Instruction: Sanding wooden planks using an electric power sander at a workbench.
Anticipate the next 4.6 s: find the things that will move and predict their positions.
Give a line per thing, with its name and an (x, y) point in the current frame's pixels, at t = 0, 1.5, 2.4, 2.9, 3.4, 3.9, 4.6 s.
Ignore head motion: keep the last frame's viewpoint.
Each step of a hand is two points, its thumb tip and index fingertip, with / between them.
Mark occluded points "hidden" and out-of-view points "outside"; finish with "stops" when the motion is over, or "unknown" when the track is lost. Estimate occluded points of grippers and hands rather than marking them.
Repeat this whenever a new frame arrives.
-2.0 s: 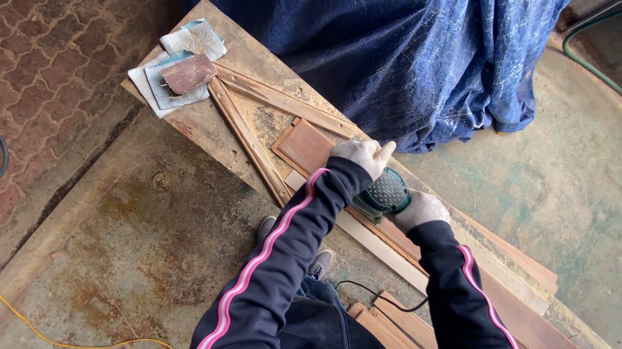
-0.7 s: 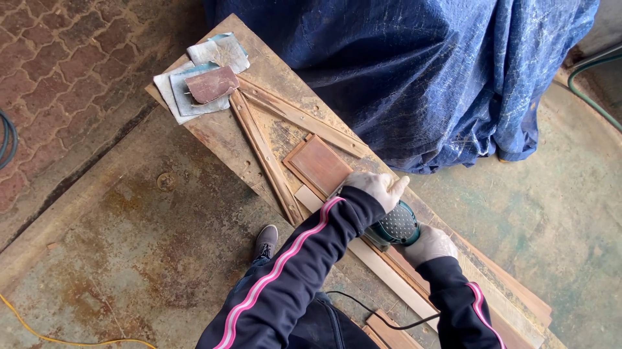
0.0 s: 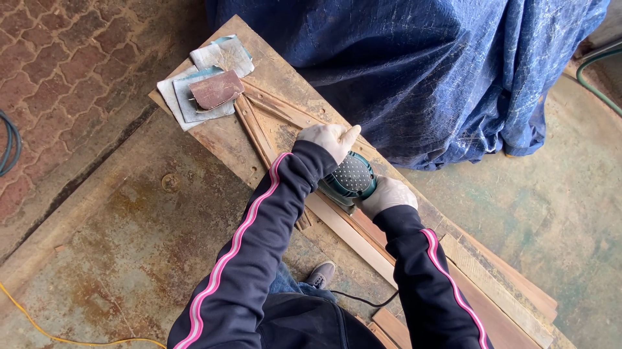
teal electric power sander: (349, 177) (432, 226) (484, 304) (464, 294) (438, 264) (395, 225) (346, 173)
left hand: (358, 128)/(345, 140) (455, 186)/(430, 193) (514, 274)/(485, 268) (490, 262)/(461, 259) (459, 228)/(433, 233) (413, 183)/(391, 192) (359, 123)/(342, 139)
right hand: (351, 198)/(364, 191) (431, 248)/(442, 243) (477, 318)/(489, 316) (459, 309)/(470, 300) (437, 280)/(446, 274) (394, 242)/(406, 235) (352, 197)/(369, 192)

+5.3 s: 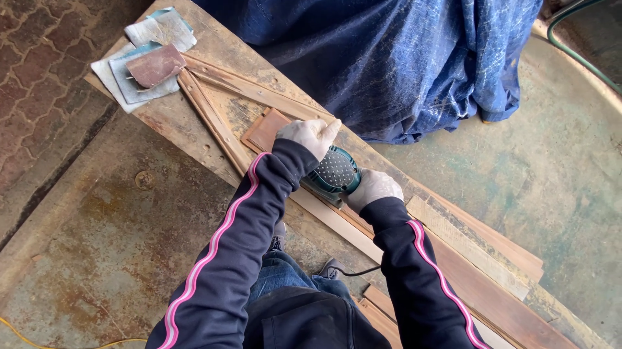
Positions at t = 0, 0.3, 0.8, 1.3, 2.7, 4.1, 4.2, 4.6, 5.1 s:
teal electric power sander: (332, 172) (370, 206) (442, 263) (481, 278) (344, 185) (294, 156) (305, 163) (351, 198) (409, 236)
left hand: (339, 122)/(324, 138) (382, 162)/(363, 175) (461, 226)/(438, 228) (505, 246)/(478, 246) (347, 137)/(332, 156) (297, 104)/(290, 118) (308, 114)/(300, 126) (362, 153)/(346, 168) (428, 197)/(407, 203)
right hand: (340, 194)/(355, 186) (375, 227)/(386, 218) (442, 278)/(453, 272) (473, 292)/(484, 287) (352, 206)/(366, 196) (306, 181)/(321, 171) (315, 189)/(328, 178) (356, 221)/(370, 211) (408, 255)/(424, 250)

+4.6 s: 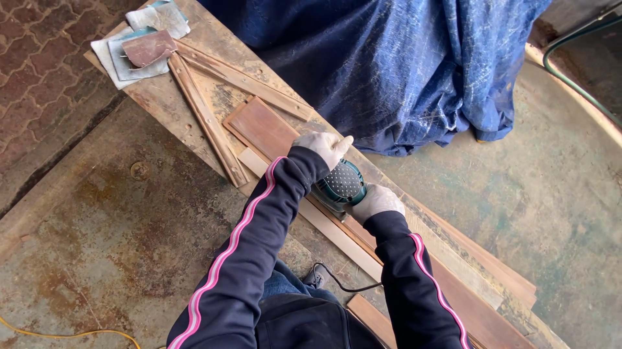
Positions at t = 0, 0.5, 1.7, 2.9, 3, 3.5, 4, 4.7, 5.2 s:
teal electric power sander: (339, 184) (398, 227) (432, 249) (461, 280) (468, 282) (502, 309) (490, 322) (492, 309) (476, 300)
left hand: (351, 138)/(336, 154) (416, 186)/(396, 194) (452, 211)/(427, 215) (482, 246)/(456, 251) (491, 249)/(465, 251) (527, 277)/(496, 277) (513, 292)/(484, 290) (514, 285)/(492, 266) (502, 275)/(482, 268)
right hand: (343, 207)/(358, 199) (396, 246)/(413, 244) (428, 264)/(442, 266) (460, 296)/(471, 293) (466, 296)/(477, 294) (494, 324)/(503, 321) (485, 340)/(489, 327) (488, 326)/(494, 314) (476, 315)/(480, 302)

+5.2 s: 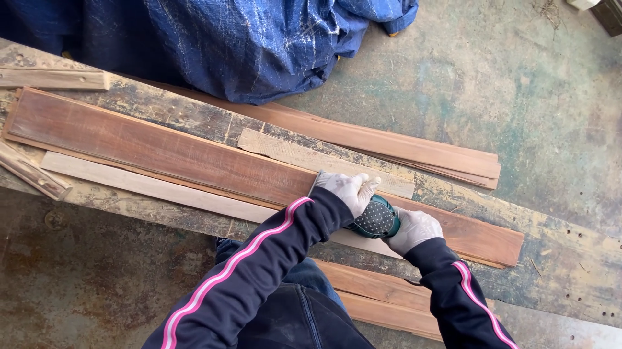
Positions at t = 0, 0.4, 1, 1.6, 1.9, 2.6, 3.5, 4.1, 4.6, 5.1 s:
teal electric power sander: (372, 216) (316, 201) (350, 219) (438, 241) (436, 230) (369, 197) (254, 162) (263, 165) (345, 196) (414, 229)
left hand: (377, 182)/(368, 181) (313, 162)/(311, 161) (352, 186)/(341, 188) (450, 212)/(426, 215) (446, 200)/(423, 202) (369, 163)/(356, 171) (240, 122)/(241, 133) (253, 123)/(252, 134) (341, 156)/(335, 166) (420, 194)/(408, 197)
right hand: (380, 232)/(387, 216) (334, 215)/(340, 201) (363, 232)/(370, 218) (442, 260)/(444, 239) (441, 247)/(444, 229) (376, 214)/(388, 203) (267, 180)/(279, 168) (275, 183)/(288, 173) (350, 214)/(368, 204) (418, 247)/(426, 232)

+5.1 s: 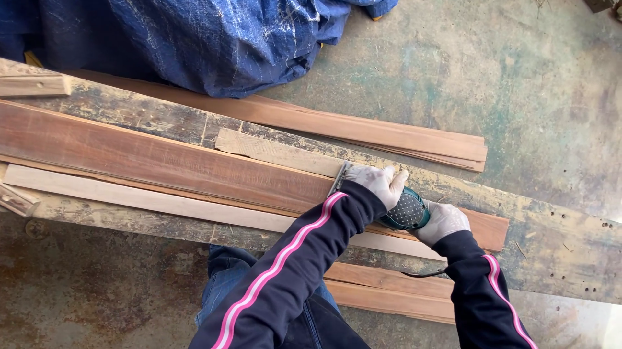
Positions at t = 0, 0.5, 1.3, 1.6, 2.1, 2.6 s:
teal electric power sander: (402, 209) (419, 238) (331, 200) (267, 181) (163, 150) (230, 179)
left hand: (405, 174)/(394, 178) (425, 205)/(406, 209) (321, 163)/(315, 171) (249, 139)/(251, 144) (121, 96)/(139, 102) (191, 132)/(204, 134)
right hand: (406, 227)/(415, 212) (422, 255)/(427, 235) (343, 216)/(352, 200) (281, 196)/(293, 183) (175, 168)/(195, 152) (242, 193)/(259, 179)

